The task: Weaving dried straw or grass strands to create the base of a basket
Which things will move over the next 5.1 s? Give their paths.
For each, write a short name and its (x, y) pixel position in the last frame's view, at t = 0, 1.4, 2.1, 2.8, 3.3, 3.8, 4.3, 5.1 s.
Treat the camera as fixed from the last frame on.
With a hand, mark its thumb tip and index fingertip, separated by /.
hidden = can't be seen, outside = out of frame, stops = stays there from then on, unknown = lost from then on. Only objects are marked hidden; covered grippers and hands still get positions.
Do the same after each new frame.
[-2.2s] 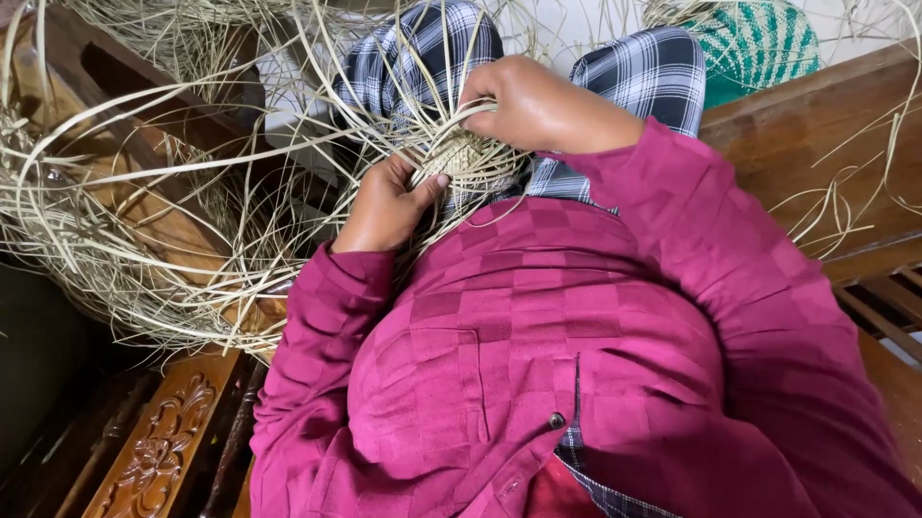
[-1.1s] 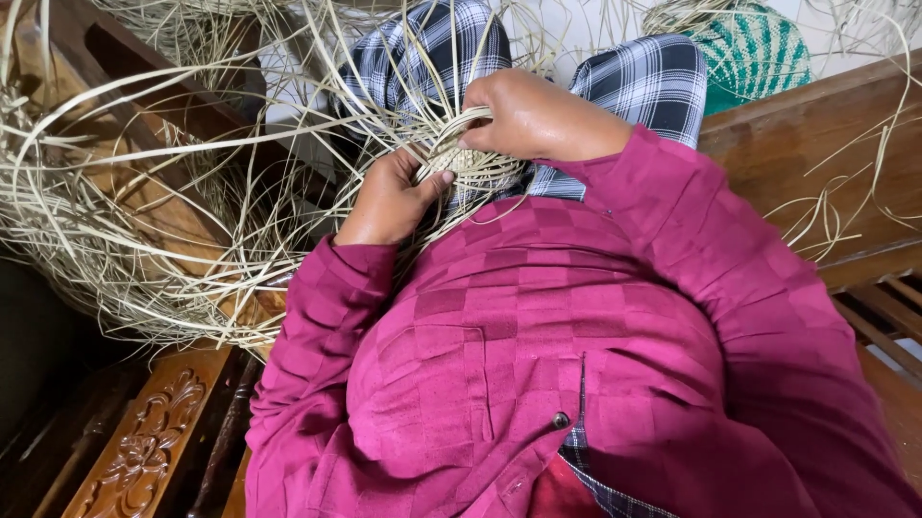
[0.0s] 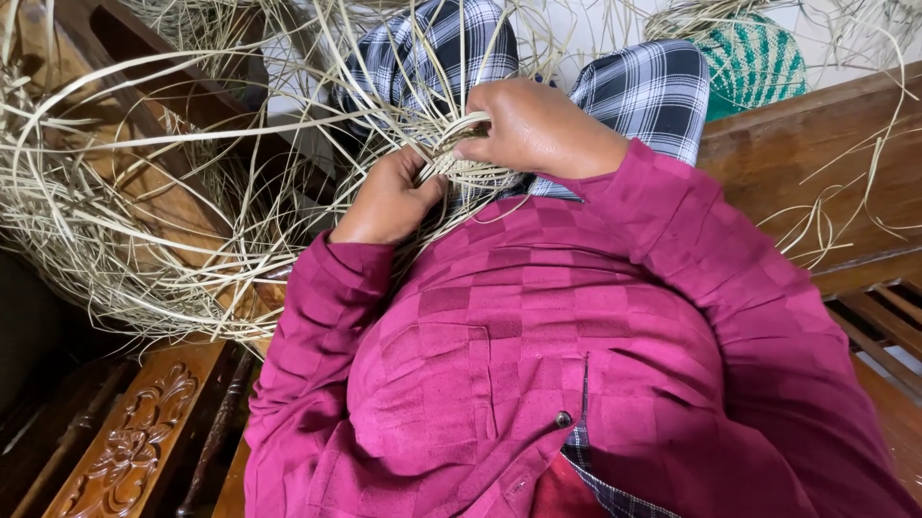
left hand: (444, 177)/(461, 148) (438, 182)/(463, 158) (434, 181)/(459, 160) (436, 179)/(462, 151) (437, 182)/(465, 144) (438, 185)/(465, 150) (437, 185)/(464, 159) (433, 147)/(431, 175)
right hand: (454, 156)/(481, 129) (469, 143)/(477, 117) (474, 143)/(479, 121) (463, 150)/(481, 107) (457, 154)/(493, 124) (454, 159)/(484, 120) (452, 164)/(491, 126) (464, 163)/(480, 121)

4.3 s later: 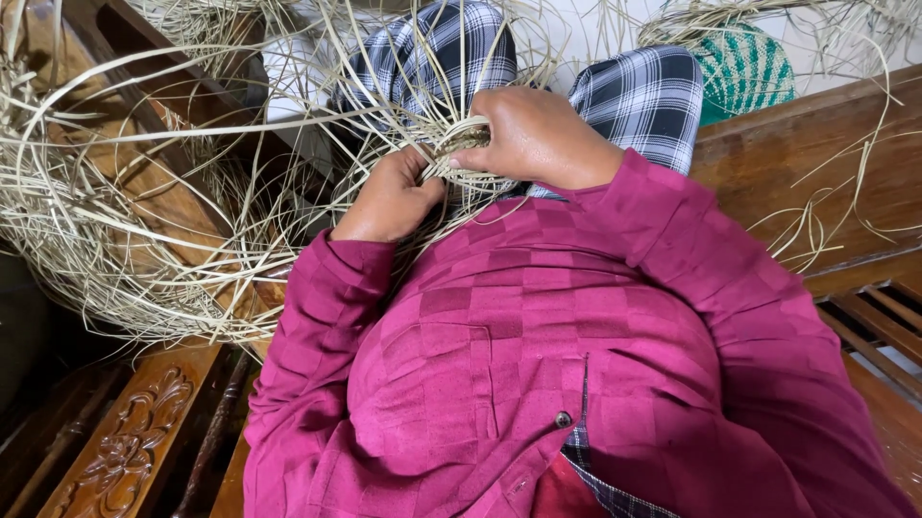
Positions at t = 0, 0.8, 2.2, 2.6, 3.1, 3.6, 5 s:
partly woven straw basket base: (467, 165) (465, 160) (484, 128) (479, 138) (474, 151) (474, 147) (472, 135)
left hand: (437, 185)/(464, 160) (433, 148)/(431, 176) (463, 126)/(456, 132) (463, 127)/(455, 141) (466, 128)/(453, 147) (467, 134)/(462, 136) (452, 132)/(454, 130)
right hand: (452, 164)/(490, 127) (465, 163)/(480, 123) (520, 148)/(514, 152) (484, 111)/(466, 107) (461, 116)/(462, 115) (455, 143)/(468, 143) (489, 121)/(464, 108)

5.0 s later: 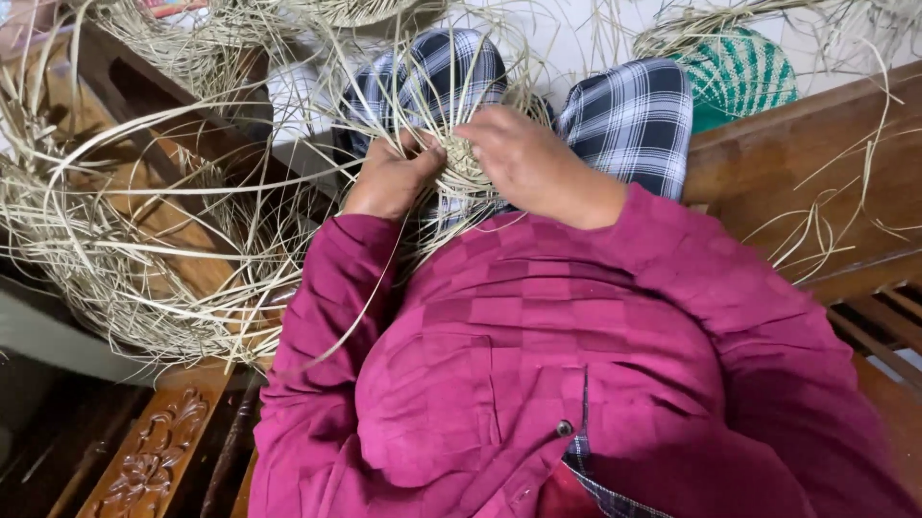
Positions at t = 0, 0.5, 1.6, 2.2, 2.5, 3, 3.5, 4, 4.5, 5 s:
left hand: (445, 157)/(447, 154) (435, 162)/(429, 159) (430, 158)/(429, 163) (435, 163)/(434, 161) (446, 158)/(444, 157) (438, 169)/(435, 168) (444, 161)/(438, 165) (445, 164)/(426, 158) (452, 163)/(447, 168) (458, 158)/(459, 164)
right hand: (478, 146)/(454, 134) (468, 167)/(451, 149) (474, 173)/(443, 147) (484, 165)/(448, 149) (489, 161)/(446, 150) (501, 160)/(453, 154) (467, 153)/(442, 140) (444, 141)/(440, 139) (478, 176)/(486, 185) (473, 178)/(494, 178)

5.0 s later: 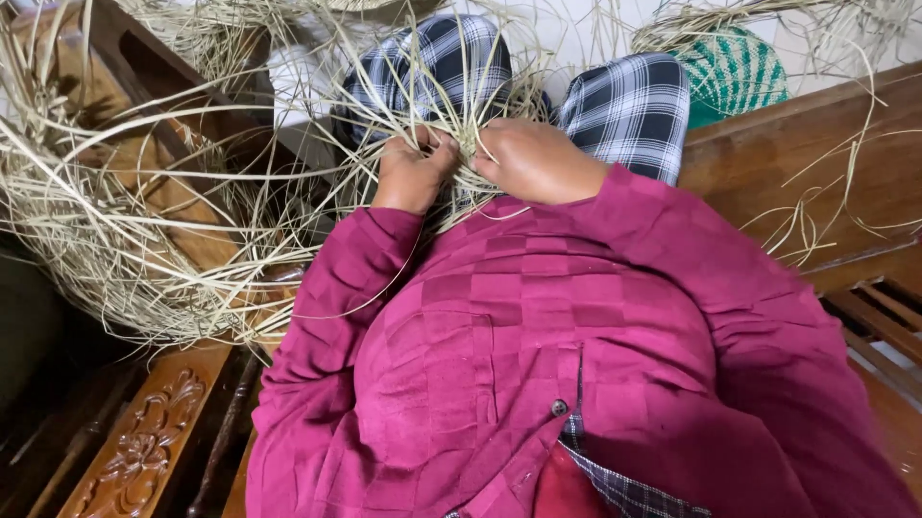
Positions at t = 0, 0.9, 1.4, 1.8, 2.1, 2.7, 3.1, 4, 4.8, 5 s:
left hand: (461, 145)/(461, 151) (468, 144)/(462, 142) (431, 140)/(416, 135) (452, 143)/(438, 140) (453, 145)/(443, 144) (453, 145)/(453, 148) (459, 146)/(455, 150) (439, 170)/(423, 181) (440, 162)/(436, 169) (440, 160)/(435, 166)
right hand: (476, 166)/(496, 167) (460, 141)/(440, 135) (467, 127)/(491, 135) (463, 113)/(491, 136) (457, 130)/(460, 140) (549, 84)/(571, 74) unknown

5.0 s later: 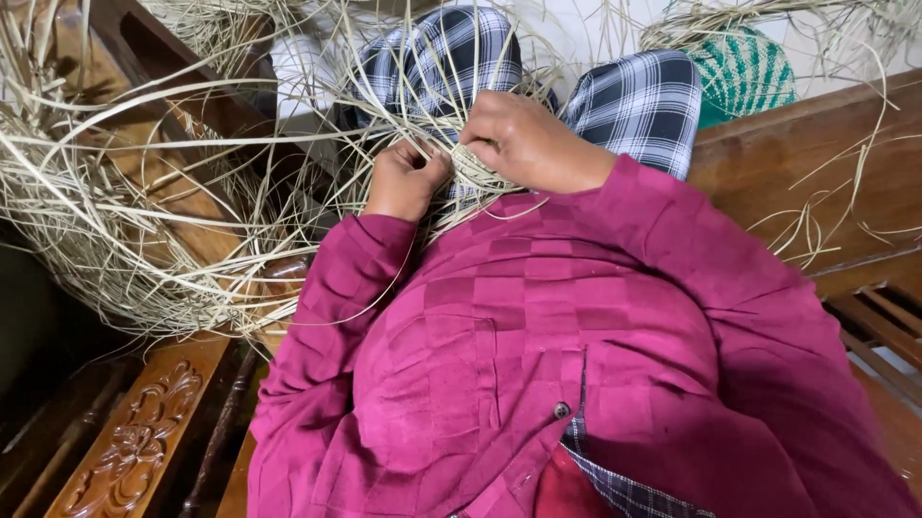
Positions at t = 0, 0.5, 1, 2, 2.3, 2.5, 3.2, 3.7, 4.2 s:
right hand: (468, 147)/(465, 144) (460, 144)/(458, 143) (459, 154)/(461, 152) (482, 154)/(471, 142) (484, 167)/(484, 163) (481, 172)/(495, 171) (481, 150)/(470, 163) (472, 106)/(455, 56) (487, 148)/(496, 144)

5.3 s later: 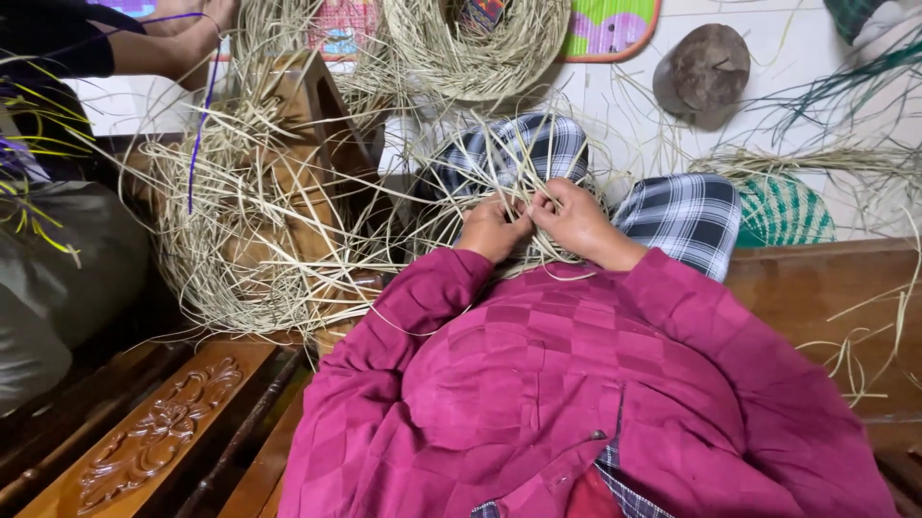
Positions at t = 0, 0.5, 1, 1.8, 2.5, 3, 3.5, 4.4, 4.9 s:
partly woven straw basket base: (539, 222) (541, 218) (544, 224) (550, 222) (558, 215) (547, 218) stops
left hand: (540, 210)/(530, 214) (533, 208)/(525, 210) (528, 210)/(526, 213) (531, 211)/(528, 213) (534, 211)/(529, 213) (526, 207)/(521, 210) (416, 78)/(413, 84) (520, 282)/(526, 277) (508, 229)/(505, 234)
right hand: (529, 207)/(533, 204) (542, 217)/(544, 210) (548, 230)/(554, 231) (555, 227)/(548, 225) unknown

